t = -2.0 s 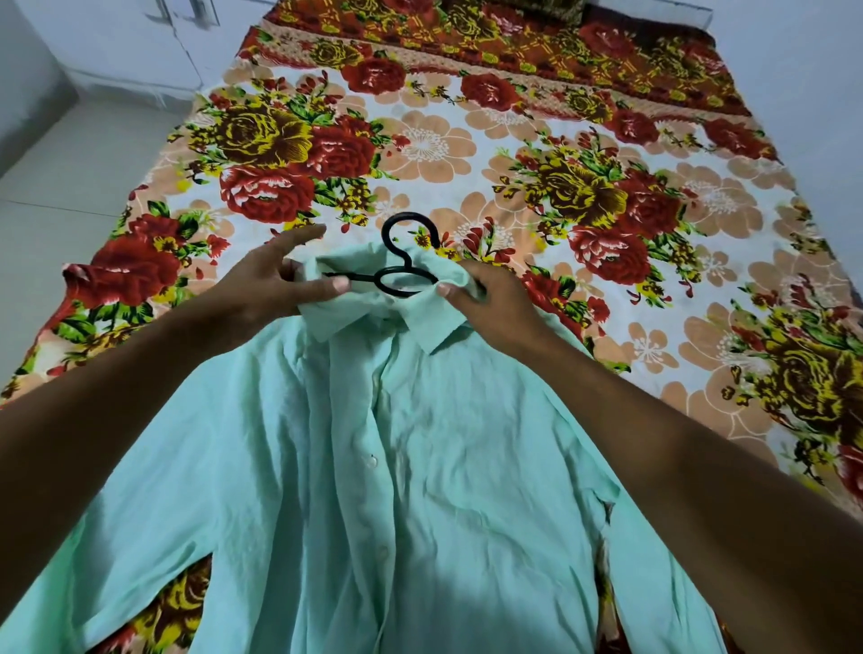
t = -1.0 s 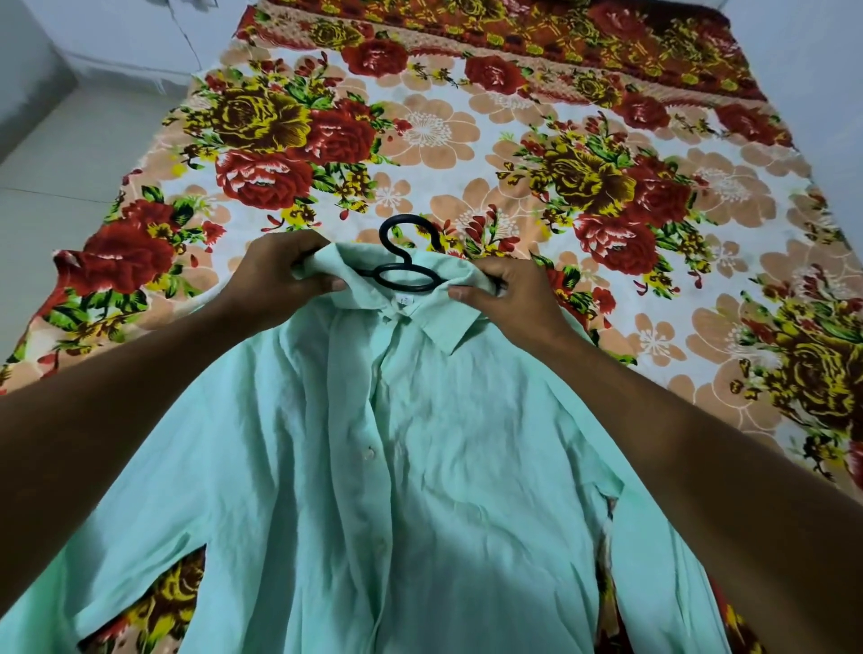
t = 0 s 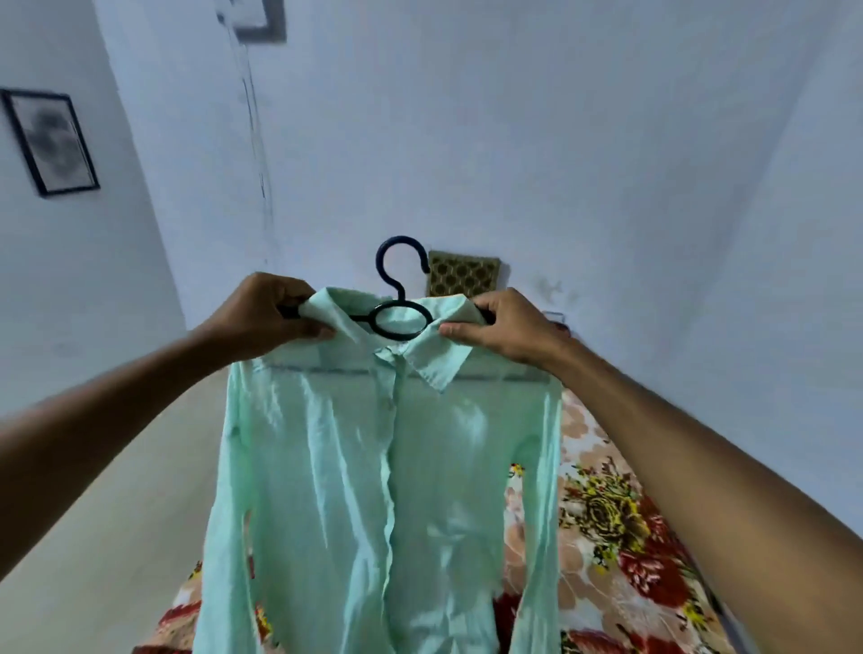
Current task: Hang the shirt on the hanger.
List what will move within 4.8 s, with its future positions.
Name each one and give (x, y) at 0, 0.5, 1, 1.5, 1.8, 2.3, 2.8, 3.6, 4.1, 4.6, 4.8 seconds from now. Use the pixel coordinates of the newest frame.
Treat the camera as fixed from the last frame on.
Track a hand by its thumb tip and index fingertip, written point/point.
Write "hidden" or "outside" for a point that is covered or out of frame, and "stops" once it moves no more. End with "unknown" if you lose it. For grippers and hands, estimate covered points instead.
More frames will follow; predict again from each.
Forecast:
mint green shirt: (384, 499) (417, 506) outside hidden hidden hidden hidden hidden hidden hidden hidden
black plastic hanger: (401, 312) (512, 37) hidden hidden hidden hidden hidden hidden hidden hidden hidden
left hand: (329, 337)/(319, 324) (297, 77)/(239, 29) unknown
right hand: (444, 333)/(448, 330) (618, 121)/(609, 130) unknown

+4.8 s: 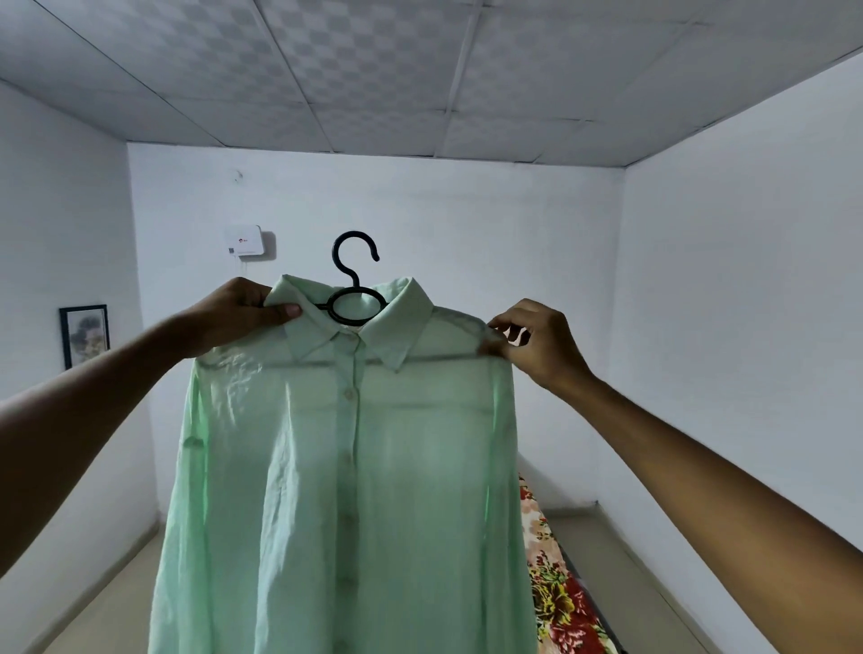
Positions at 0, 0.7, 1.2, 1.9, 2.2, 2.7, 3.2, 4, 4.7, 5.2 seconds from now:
mint green shirt: (348, 485) (358, 486) (373, 489) (395, 512) (405, 522) outside hidden hidden hidden hidden
black plastic hanger: (356, 298) (361, 294) (366, 295) (394, 311) (385, 318) (202, 354) hidden hidden hidden hidden
left hand: (301, 311)/(271, 327) (308, 308)/(273, 325) (317, 311)/(279, 329) (293, 355)/(301, 342) (279, 360)/(284, 363) outside unknown
right hand: (481, 347)/(489, 332) (497, 345)/(492, 340) (509, 337)/(506, 335) (496, 322)/(495, 324) (489, 328)/(486, 330) (355, 369)/(350, 367) unknown

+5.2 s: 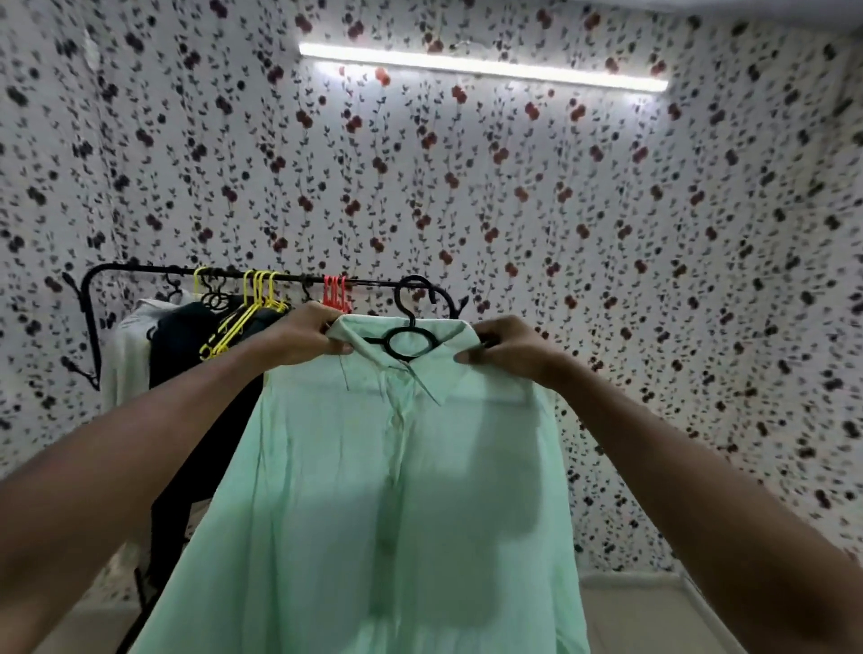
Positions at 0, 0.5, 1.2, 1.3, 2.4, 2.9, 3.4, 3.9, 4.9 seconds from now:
mint green shirt: (394, 506) (404, 396) (421, 366) (425, 366) (466, 374) (466, 385) (421, 395) (401, 373) (417, 384)
black plastic hanger: (410, 336) (399, 302) (432, 304) (433, 304) (472, 294) (456, 294) (414, 314) (396, 292) (405, 301)
left hand: (351, 353)/(351, 346) (364, 315)/(367, 308) (402, 316)/(399, 311) (401, 316)/(398, 312) (435, 309)/(434, 303) (422, 309)/(424, 304) (380, 300)/(386, 275) (368, 296)/(383, 271) (382, 309)/(383, 286)
right hand: (463, 362)/(463, 352) (431, 315)/(429, 309) (457, 313)/(454, 308) (458, 313)/(456, 309) (502, 302)/(499, 297) (484, 303)/(482, 299) (437, 322)/(434, 320) (417, 307)/(413, 305) (424, 307)/(425, 298)

